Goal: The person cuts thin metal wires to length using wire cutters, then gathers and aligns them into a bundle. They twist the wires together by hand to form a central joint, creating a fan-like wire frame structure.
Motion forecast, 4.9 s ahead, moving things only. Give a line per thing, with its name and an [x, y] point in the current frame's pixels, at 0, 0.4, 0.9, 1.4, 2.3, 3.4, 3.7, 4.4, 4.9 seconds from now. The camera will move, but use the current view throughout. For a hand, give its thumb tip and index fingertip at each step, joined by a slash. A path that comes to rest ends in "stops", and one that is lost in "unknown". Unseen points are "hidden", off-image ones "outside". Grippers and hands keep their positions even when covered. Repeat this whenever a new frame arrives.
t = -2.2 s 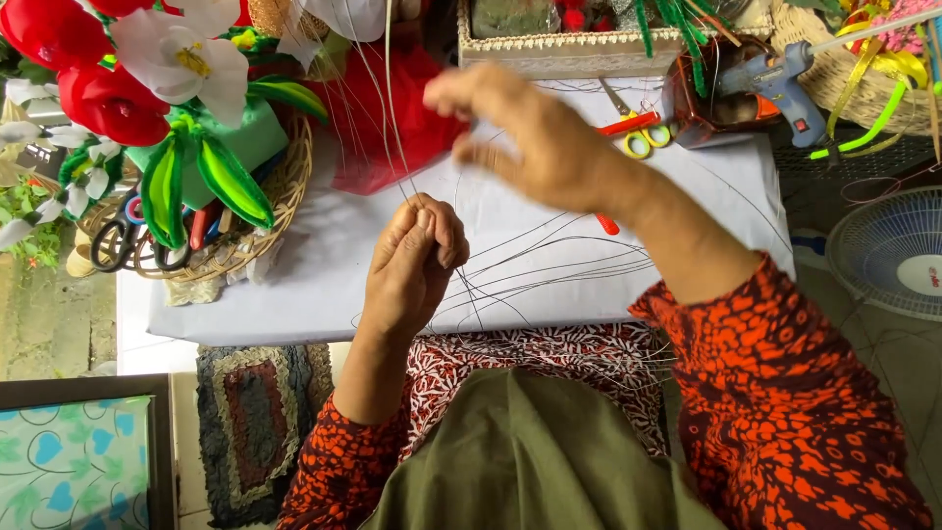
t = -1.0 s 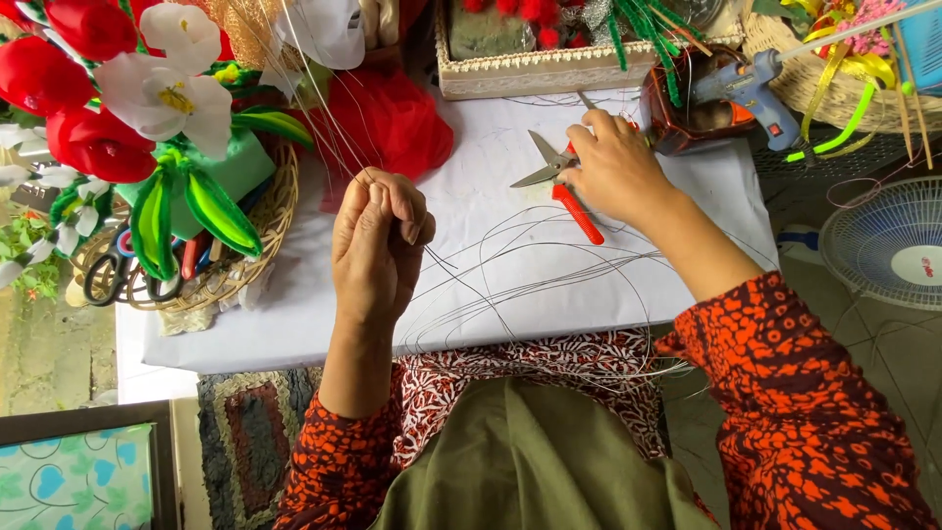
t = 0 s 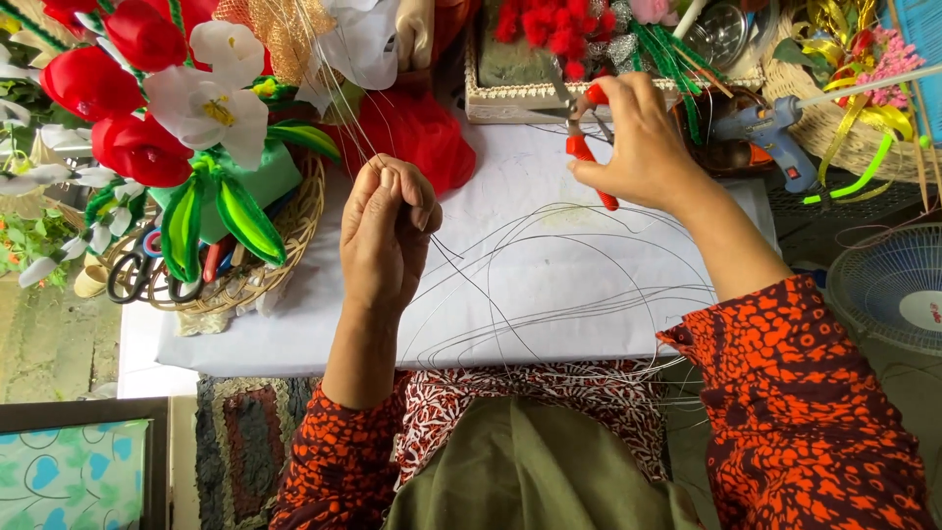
red-handled wire cutters: [578, 121] [558, 206] [576, 291] [527, 301] [542, 275] [557, 194] stops
bundle of cut thin wires: [353, 121] [373, 129] [391, 143] [414, 150] [422, 146] [407, 188] [417, 217] [409, 237] [344, 240]
loose coil of thin wire: [567, 302] [567, 302] [567, 302] [567, 302] [567, 302] [567, 302] [567, 302] [589, 302] [581, 290]
left hand: [397, 174]/[411, 203] [411, 181]/[427, 207] [428, 192]/[453, 217] [450, 205]/[471, 229] [457, 205]/[480, 230] [434, 243]/[464, 253] [424, 278]/[451, 287] [415, 298]/[443, 292] [368, 296]/[398, 277]
right hand: [580, 172]/[585, 118] [590, 222]/[583, 174] [607, 311]/[601, 263] [555, 317]/[547, 264] [569, 284]/[561, 257] [550, 183]/[566, 145] [609, 262]/[609, 228] [647, 261]/[633, 259] [700, 216]/[660, 206]

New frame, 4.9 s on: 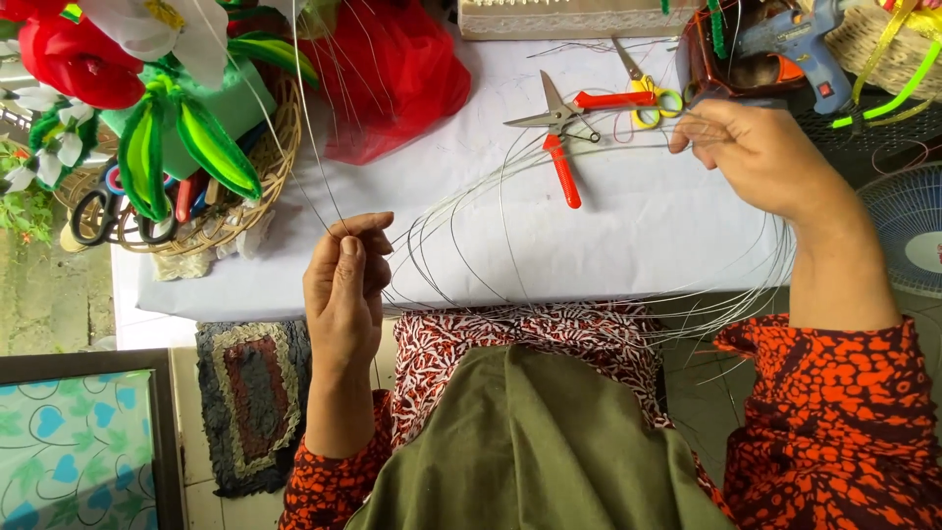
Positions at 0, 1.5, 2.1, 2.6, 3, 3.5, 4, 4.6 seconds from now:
bundle of cut thin wires: [321, 177] [404, 197] [436, 224] [470, 222] [469, 227] [469, 229] [512, 292] [548, 306]
loose coil of thin wire: [589, 228] [559, 189] [548, 189] [553, 195] [564, 199] [557, 199] [574, 206] [584, 202]
left hand: [351, 240]/[384, 219] [449, 257]/[443, 262] [454, 283]/[443, 295] [462, 275]/[451, 288] [464, 270]/[451, 285] [463, 273]/[450, 283] [477, 279]/[471, 283] [496, 286]/[488, 284]
right hand: [720, 148]/[676, 139] [694, 69]/[682, 99] [688, 110]/[678, 123] [645, 161]/[664, 103] [617, 270]/[613, 254] [577, 294]/[575, 291] [604, 262]/[610, 256] [607, 268]/[626, 255]

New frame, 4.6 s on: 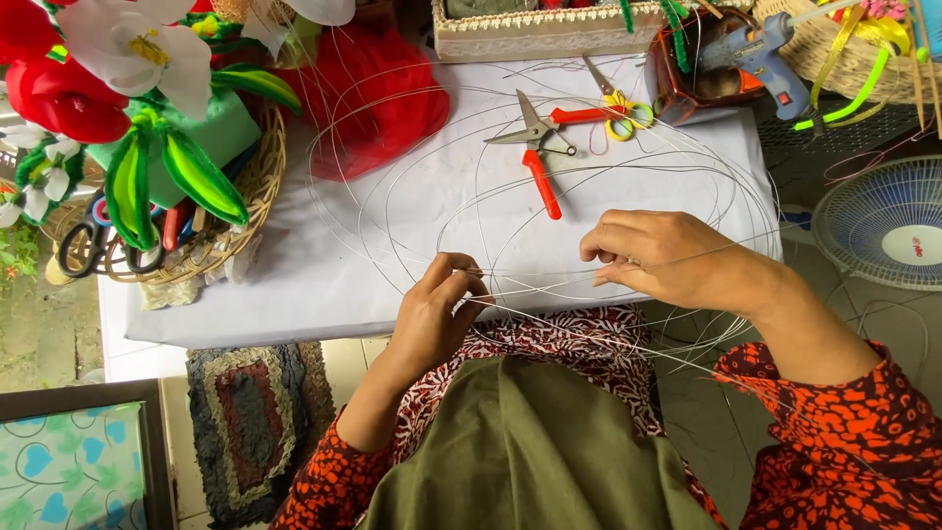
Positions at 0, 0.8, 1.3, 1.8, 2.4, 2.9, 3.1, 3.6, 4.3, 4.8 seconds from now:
bundle of cut thin wires: [537, 317] [556, 362] [557, 366] [548, 379] [569, 365] [412, 169] [443, 103] [497, 224] [560, 215] [543, 173]
loose coil of thin wire: [567, 213] [568, 212] [573, 217] [574, 215] [581, 235] [594, 234] [603, 233] [613, 236] [634, 240] [641, 245]
left hand: [486, 299]/[478, 297] [487, 292]/[478, 296] [492, 298]/[484, 300] [469, 306]/[474, 303] [447, 334]/[474, 325] [395, 243]/[431, 234] [443, 159]/[462, 152] [498, 276]/[514, 257] [468, 264]/[502, 251] [483, 245]/[514, 229]
right hand: [591, 276]/[609, 263] [597, 354]/[574, 341] [567, 290]/[555, 288] [628, 322]/[616, 319] [621, 258]/[603, 252] [586, 273]/[566, 275] [578, 270]/[559, 276] [569, 229]/[551, 232] [559, 211]/[546, 211] [551, 212]/[537, 206]

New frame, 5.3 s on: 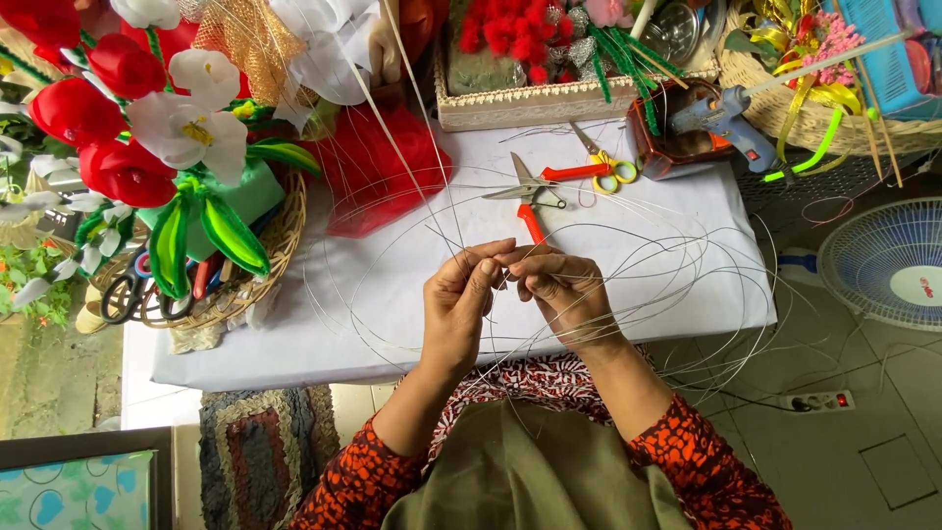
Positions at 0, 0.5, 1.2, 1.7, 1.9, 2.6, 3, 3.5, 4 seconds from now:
bundle of cut thin wires: [449, 221] [377, 187] [292, 103] [362, 104] [361, 100] [405, 151] [468, 159] [501, 56] [522, 45]
loose coil of thin wire: [611, 287] [619, 299] [622, 323] [605, 295] [605, 295] [596, 294] [580, 293] [569, 288] [569, 288]
left hand: [494, 260]/[507, 242] [423, 222]/[440, 215] [294, 97]/[313, 106] [403, 126]/[418, 136] [410, 132]/[426, 142] [453, 196]/[482, 172] [480, 216]/[505, 184] [504, 185]/[526, 150] [552, 177]/[582, 177]
right hand: [527, 276]/[517, 267] [586, 327]/[581, 307] [613, 347]/[560, 352] [678, 438]/[654, 449] [717, 479]/[699, 486] [536, 315]/[523, 315] [518, 233]/[503, 233] [508, 88]/[492, 87] outside

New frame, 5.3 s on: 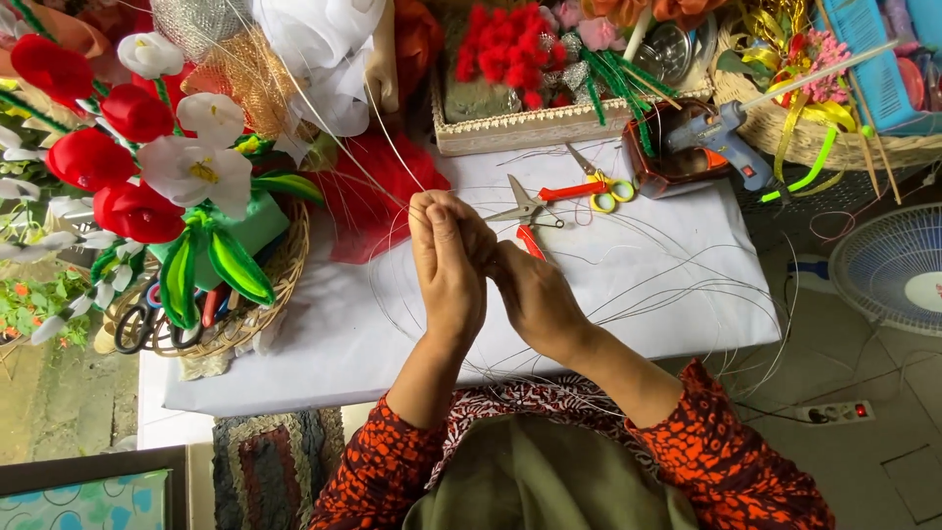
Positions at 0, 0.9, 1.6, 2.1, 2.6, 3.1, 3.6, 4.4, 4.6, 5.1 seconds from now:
red-handled wire cutters: [533, 213] [533, 213] [533, 213] [533, 213] [533, 213] [533, 213] [533, 213] [574, 172] [570, 243] [520, 316]
bundle of cut thin wires: [397, 177] [378, 254] [378, 273] [352, 258] [323, 239] [370, 210] [379, 199] [368, 197] [365, 198] [370, 211]
loose coil of thin wire: [618, 294] [618, 294] [582, 320] [582, 324] [578, 332] [595, 332] [553, 336] stops
left hand: [431, 206]/[458, 208] [395, 311]/[420, 326] [399, 327]/[425, 329] [390, 306]/[409, 290] [345, 270]/[365, 249] [400, 249]/[421, 237] [410, 243]/[428, 230] [398, 235]/[417, 221] [393, 234]/[412, 219] [399, 244]/[422, 233]
right hand: [494, 269]/[487, 265] [557, 223]/[554, 200] [574, 229]/[561, 219] [586, 270]/[568, 270] [601, 303]/[575, 291] [572, 255]/[565, 247] [522, 284]/[541, 183] [578, 203]/[590, 139] [559, 285]/[554, 250] [522, 335]/[500, 356]

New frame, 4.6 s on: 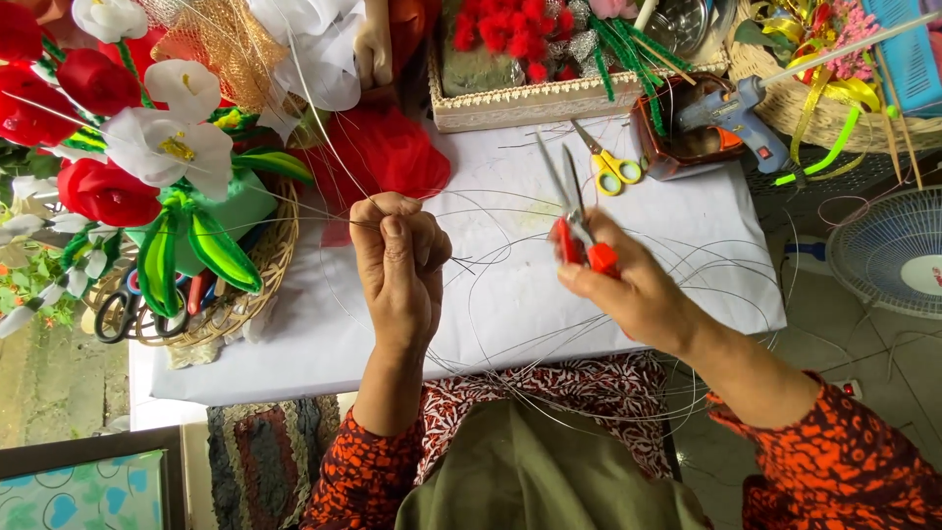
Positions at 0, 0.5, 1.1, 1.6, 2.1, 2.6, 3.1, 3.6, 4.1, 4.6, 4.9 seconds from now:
red-handled wire cutters: [578, 233] [524, 309] [510, 308] [594, 176] [533, 169] [535, 170] [534, 178] stops
bundle of cut thin wires: [358, 184] [364, 198] [369, 202] [352, 230] [367, 257] [350, 267] [385, 159] [420, 147] [509, 124] [539, 94] [453, 150]
left hand: [389, 223]/[409, 207] [396, 235]/[421, 222] [406, 242]/[430, 233] [388, 273]/[408, 269] [399, 311]/[424, 305] [384, 310]/[405, 304] [393, 214]/[414, 221] [437, 225]/[455, 246] [449, 258]/[464, 280] [472, 284]/[485, 294] [440, 231]/[462, 250]
right hand: [566, 278]/[560, 240] [526, 329]/[501, 349] [505, 317]/[485, 338] [585, 213]/[566, 214] [519, 199]/[546, 167] [519, 211]/[521, 182] [374, 246]/[350, 179] [374, 63]/[386, 98] outside outside [478, 111]/[428, 112]

